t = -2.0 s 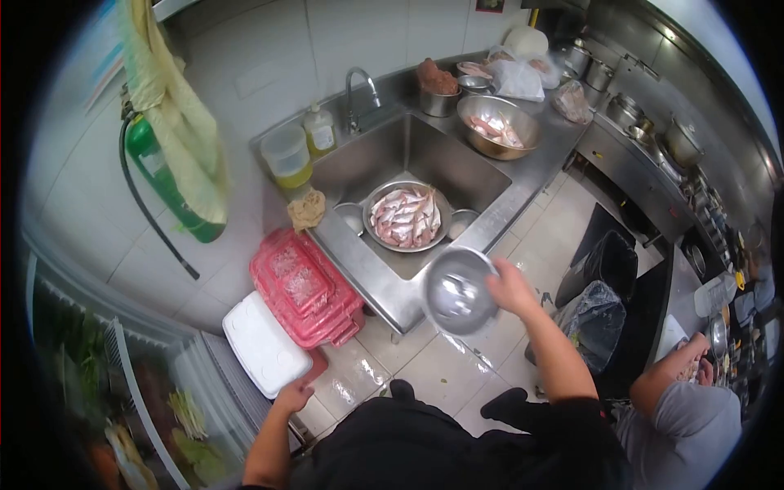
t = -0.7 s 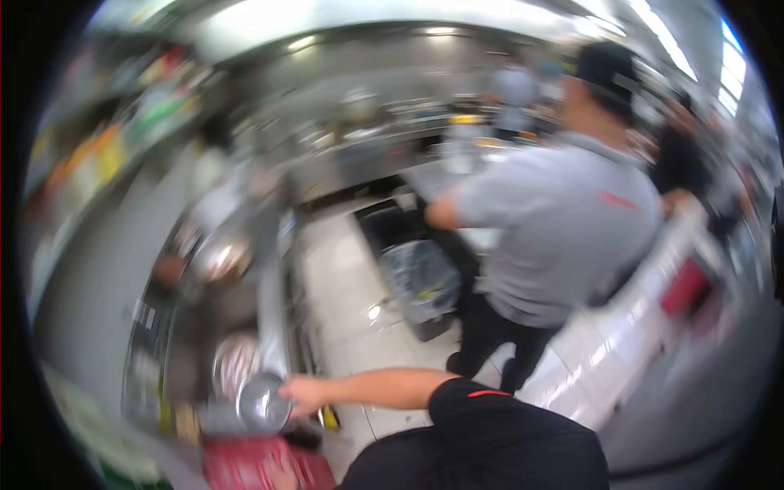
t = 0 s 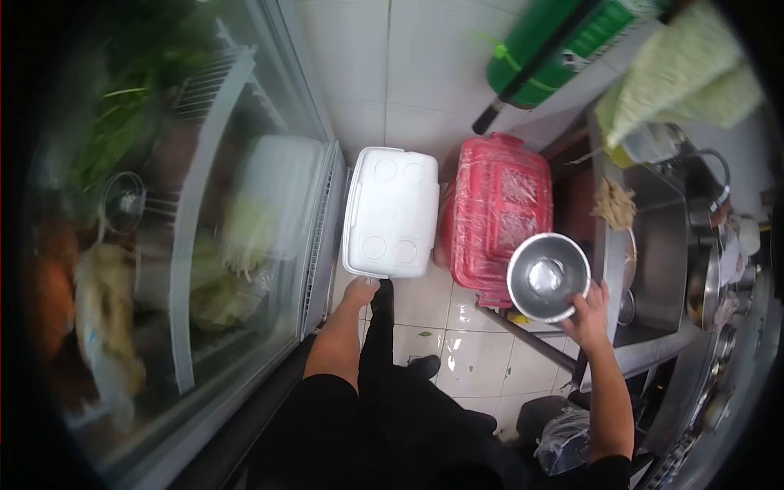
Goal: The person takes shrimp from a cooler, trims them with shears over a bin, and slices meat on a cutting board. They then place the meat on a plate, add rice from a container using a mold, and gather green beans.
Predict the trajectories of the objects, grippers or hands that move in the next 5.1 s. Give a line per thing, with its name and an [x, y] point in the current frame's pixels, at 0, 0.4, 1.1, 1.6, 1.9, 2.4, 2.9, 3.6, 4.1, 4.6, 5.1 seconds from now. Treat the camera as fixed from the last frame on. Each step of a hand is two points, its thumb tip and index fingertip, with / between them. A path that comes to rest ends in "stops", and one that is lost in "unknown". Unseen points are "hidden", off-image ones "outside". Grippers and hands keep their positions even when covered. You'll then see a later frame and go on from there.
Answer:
small steel bowl: [548, 278] [559, 272] [473, 206] [428, 183] [441, 184] [450, 185] [451, 184] [455, 190] [459, 196] [460, 197] [465, 204]
white cooler lid: [391, 212] [394, 210] [443, 190] [463, 214] stops
left hand: [380, 284]/[364, 279] [366, 222]/[352, 221] [442, 247]/[426, 226] [426, 245]/[422, 240] [383, 213]/[375, 196] [382, 205]/[379, 192] [388, 235]/[388, 236] [403, 266]/[401, 266] [399, 204]/[394, 209] [401, 210]/[393, 210] [400, 198]/[398, 204]
right hand: [563, 317]/[571, 301] [564, 304]/[574, 288] [489, 246]/[484, 229] [448, 208]/[447, 188] [442, 203]/[448, 185] [450, 204]/[456, 189] [450, 205]/[456, 189] [454, 207]/[458, 193] [454, 211]/[454, 199] [452, 221]/[456, 206] [452, 220]/[456, 207]

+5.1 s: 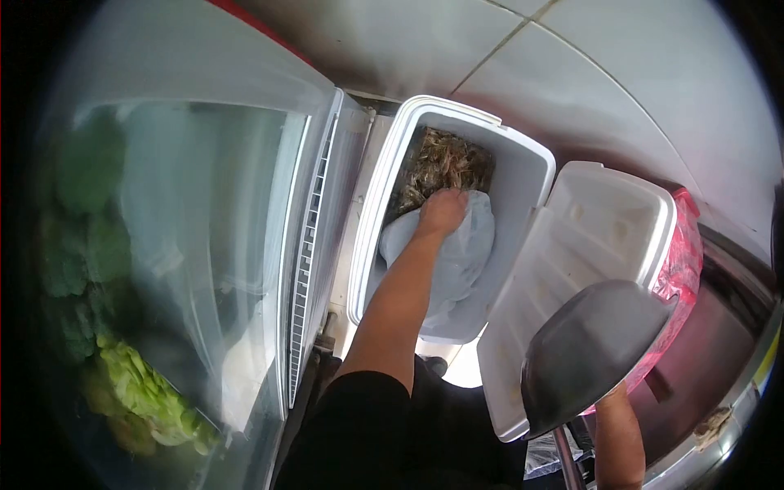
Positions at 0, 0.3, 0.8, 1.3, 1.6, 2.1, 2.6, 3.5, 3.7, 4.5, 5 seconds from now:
small steel bowl: [595, 353] [593, 358] [600, 370] [602, 368] [603, 364] [602, 375] [597, 372] [575, 341] [580, 323] [585, 314] [582, 342]
large handful of raw shrimp: hidden hidden hidden hidden hidden hidden [425, 176] [426, 188] [381, 269] [563, 322] hidden
left hand: [463, 195]/[455, 198] [454, 189]/[444, 186] [419, 183]/[413, 192] [470, 176]/[457, 167] [456, 180]/[443, 170] [418, 190]/[413, 186] [444, 184]/[431, 175] [428, 209]/[428, 194] [380, 294]/[371, 277] [526, 456]/[512, 375] [421, 201]/[414, 198]
right hand: [563, 374]/[579, 342] [565, 378]/[580, 345] [561, 375]/[575, 343] [560, 374]/[571, 342] [561, 376]/[572, 343] [559, 374]/[568, 342] [563, 374]/[571, 341] [566, 380]/[581, 342] [571, 382]/[593, 332] [570, 371]/[596, 338] [569, 373]/[589, 343]

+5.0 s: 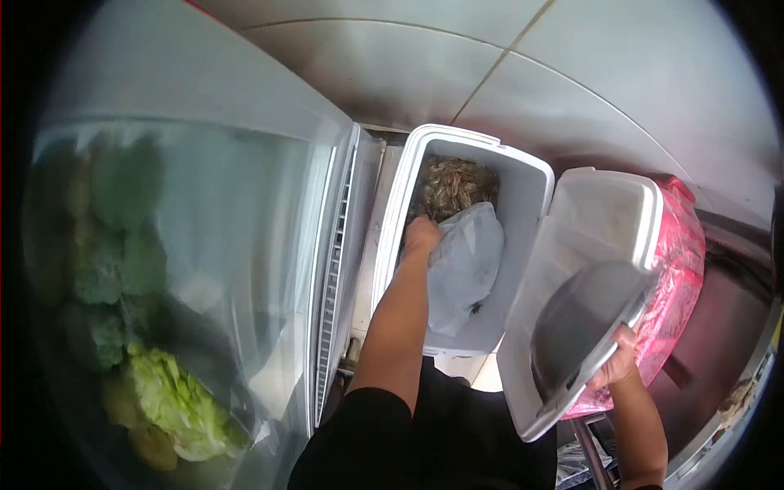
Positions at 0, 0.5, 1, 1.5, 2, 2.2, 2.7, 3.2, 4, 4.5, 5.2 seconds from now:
small steel bowl: [592, 331] [595, 356] [590, 350] [594, 331] [594, 339] [598, 346] [606, 361] [602, 360] [601, 364] [587, 361] [582, 304]
small bunch of raw shrimp: hidden hidden hidden hidden hidden hidden hidden hidden hidden [436, 185] [420, 268]
left hand: [434, 224]/[427, 222] [432, 221]/[427, 220] [435, 203]/[424, 192] [445, 213]/[435, 194] [441, 223]/[436, 210] [442, 200]/[431, 188] [445, 193]/[437, 180] [448, 201]/[436, 195] [460, 188]/[443, 187] [442, 191]/[434, 182] [404, 281]/[432, 270]
right hand: [583, 362]/[598, 330] [580, 360]/[591, 327] [583, 365]/[594, 331] [581, 367]/[597, 333] [580, 367]/[588, 331] [581, 362]/[585, 325] [575, 361]/[579, 325] [573, 363]/[579, 326] [574, 365]/[581, 329] [580, 377]/[590, 341] [586, 364]/[604, 317]

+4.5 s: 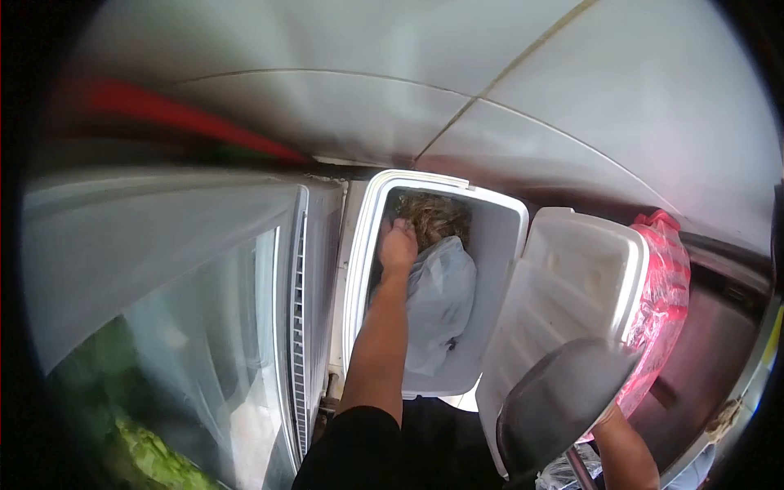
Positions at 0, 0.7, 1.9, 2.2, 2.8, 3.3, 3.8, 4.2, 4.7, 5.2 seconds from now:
small steel bowl: [565, 408] [556, 369] [565, 381] [565, 398] [570, 412] [556, 392] [518, 381] outside hidden hidden
large handful of raw shrimp: hidden [543, 371] hidden hidden hidden hidden [514, 392] outside hidden hidden
small bunch of raw shrimp: [403, 224] [380, 355] hidden hidden hidden hidden hidden hidden hidden hidden
raw shrimp with reddish head: hidden hidden hidden hidden hidden [409, 226] [349, 468] outside hidden hidden
left hand: [410, 230]/[401, 221] [365, 367]/[393, 357] [404, 263]/[392, 259] [414, 245]/[410, 238] [432, 239]/[417, 231] [420, 244]/[401, 237] [374, 487]/[335, 459] unknown
right hand: [558, 423]/[568, 388] [561, 420]/[580, 375] [557, 422]/[576, 383] [554, 418]/[568, 382] [555, 413]/[565, 380] [554, 419]/[566, 388] [536, 421]/[565, 406] outside unknown

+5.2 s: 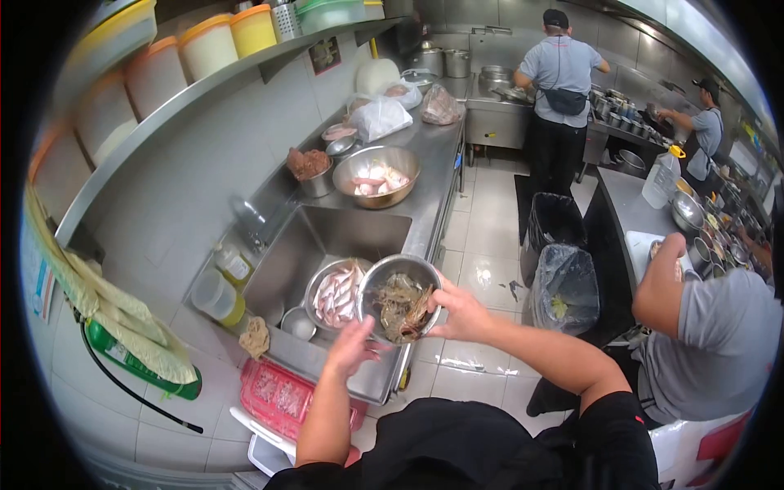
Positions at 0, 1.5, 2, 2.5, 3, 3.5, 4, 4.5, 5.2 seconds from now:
small steel bowl: [401, 298] hidden [418, 215] [411, 222] [404, 229] [392, 182] [391, 174] stops
large handful of raw shrimp: [399, 306] hidden [416, 209] [412, 217] [408, 227] [396, 179] [394, 173] stops
raw shrimp with reddish head: [416, 314] hidden [429, 202] [425, 207] [421, 213] [406, 167] stops
large steel bowl of fish: [376, 176] [376, 176] [376, 176] [376, 176] [387, 173] [421, 141] stops
black-handled kitchen shears: hidden hidden hidden hidden hidden outside outside [361, 27] [488, 133]

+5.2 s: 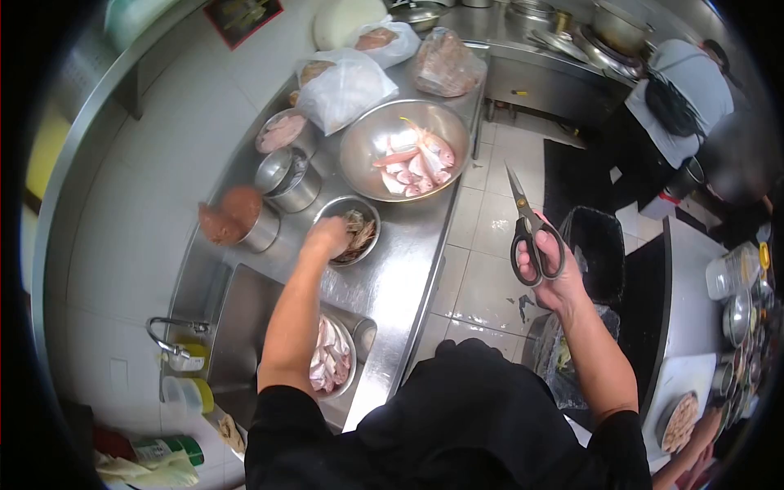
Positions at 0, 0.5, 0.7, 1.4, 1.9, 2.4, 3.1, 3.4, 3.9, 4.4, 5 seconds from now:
raw shrimp with reddish head: [359, 238] [339, 201] [448, 247] [629, 363] [593, 310] [616, 332] [618, 346] [621, 343] [601, 351] [545, 274] [554, 250]
black-handled kitchen shears: [529, 229] [588, 308] [591, 343] [603, 418] [592, 394] [598, 374] [607, 389] [603, 381] [642, 343] [560, 270] [588, 278]
left hand: [357, 233]/[353, 229] [350, 218]/[352, 198] [462, 218]/[459, 219] [634, 363]/[628, 361] [598, 317]/[592, 304] [629, 323]/[622, 330] [624, 345]/[618, 341] [616, 348]/[618, 335] [596, 350]/[602, 340] [530, 273]/[527, 279] [553, 214]/[561, 231]
right hand: [540, 232]/[529, 218] [587, 299]/[580, 299] [589, 336]/[589, 330] [603, 418]/[597, 414] [595, 398]/[585, 392] [599, 395]/[592, 374] [606, 399]/[596, 385] [600, 393]/[595, 382] [620, 357]/[621, 339] [540, 291]/[552, 266] [564, 296]/[580, 276]

